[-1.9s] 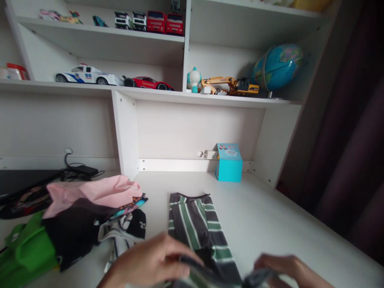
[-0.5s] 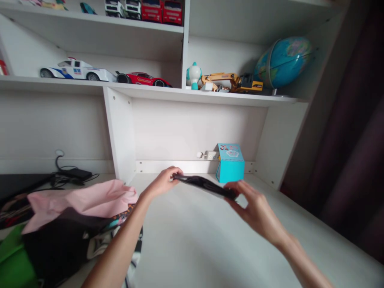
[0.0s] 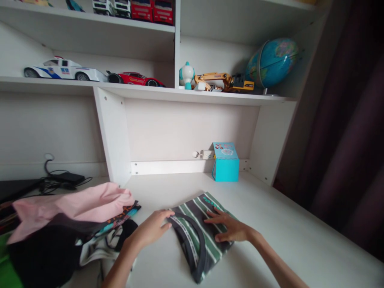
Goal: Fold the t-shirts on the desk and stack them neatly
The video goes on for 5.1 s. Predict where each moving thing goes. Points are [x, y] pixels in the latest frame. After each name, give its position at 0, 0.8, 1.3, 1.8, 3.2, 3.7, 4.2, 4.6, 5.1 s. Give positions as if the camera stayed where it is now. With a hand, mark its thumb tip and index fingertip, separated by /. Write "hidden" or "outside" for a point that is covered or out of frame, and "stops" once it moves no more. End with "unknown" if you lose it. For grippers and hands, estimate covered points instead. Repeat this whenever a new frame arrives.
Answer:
green and gray striped t-shirt: [200, 232] [279, 232] [291, 234] [309, 237] stops
pink lettered t-shirt: [75, 206] [75, 206] [75, 206] [75, 206] [195, 230] [214, 247] [214, 240] [226, 251] [225, 210]
left hand: [169, 224]/[176, 214] [162, 234]/[166, 225] [162, 237]/[168, 226] [164, 248]/[172, 229] [168, 258]/[177, 256] [166, 171]/[167, 171] outside outside [141, 189]/[142, 188]
right hand: [218, 244]/[205, 223] [257, 232]/[263, 219] unknown

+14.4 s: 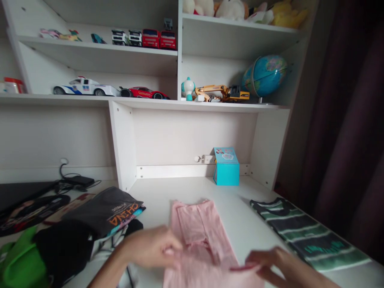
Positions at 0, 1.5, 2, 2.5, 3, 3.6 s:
pink lettered t-shirt: [201, 248] [201, 210] [211, 215] [213, 218] [234, 224] [314, 218]
left hand: [173, 265]/[162, 264] [183, 203]/[189, 195] [199, 225]/[198, 229] [189, 217]/[191, 213] [197, 217]/[199, 209] [275, 213]/[274, 204]

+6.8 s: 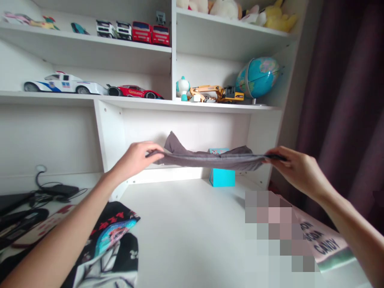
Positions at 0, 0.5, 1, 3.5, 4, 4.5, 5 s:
dark gray CHINA t-shirt: [213, 158] [214, 246] [205, 242] [220, 234] [219, 237] [214, 235] [214, 234]
left hand: [164, 155]/[164, 156] [189, 231]/[191, 217] [177, 199]/[178, 189] [184, 183]/[186, 184] [184, 204]/[183, 198] stops
right hand: [268, 161]/[265, 158] [242, 231]/[235, 223] [219, 208]/[219, 197] unknown

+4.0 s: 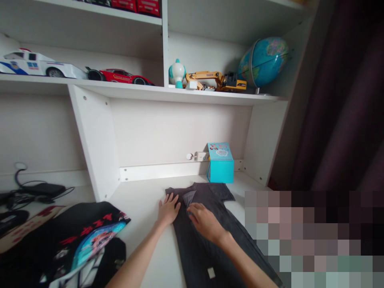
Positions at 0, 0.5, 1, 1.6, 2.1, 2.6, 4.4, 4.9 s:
dark gray CHINA t-shirt: [216, 240] [210, 237] [211, 236] [213, 235] [206, 239] [209, 247] [202, 238] [206, 258]
left hand: [179, 203]/[178, 196] [177, 203]/[178, 195] [177, 203]/[177, 195] [175, 201]/[178, 193] [175, 202]/[177, 193] [176, 202]/[179, 196] [209, 208]/[204, 197] unknown
right hand: [193, 215]/[187, 213] [198, 199]/[199, 201] [206, 199]/[206, 194] [215, 186]/[218, 185] [209, 230]/[206, 214] [256, 252]/[250, 240] [230, 286]/[223, 249] outside

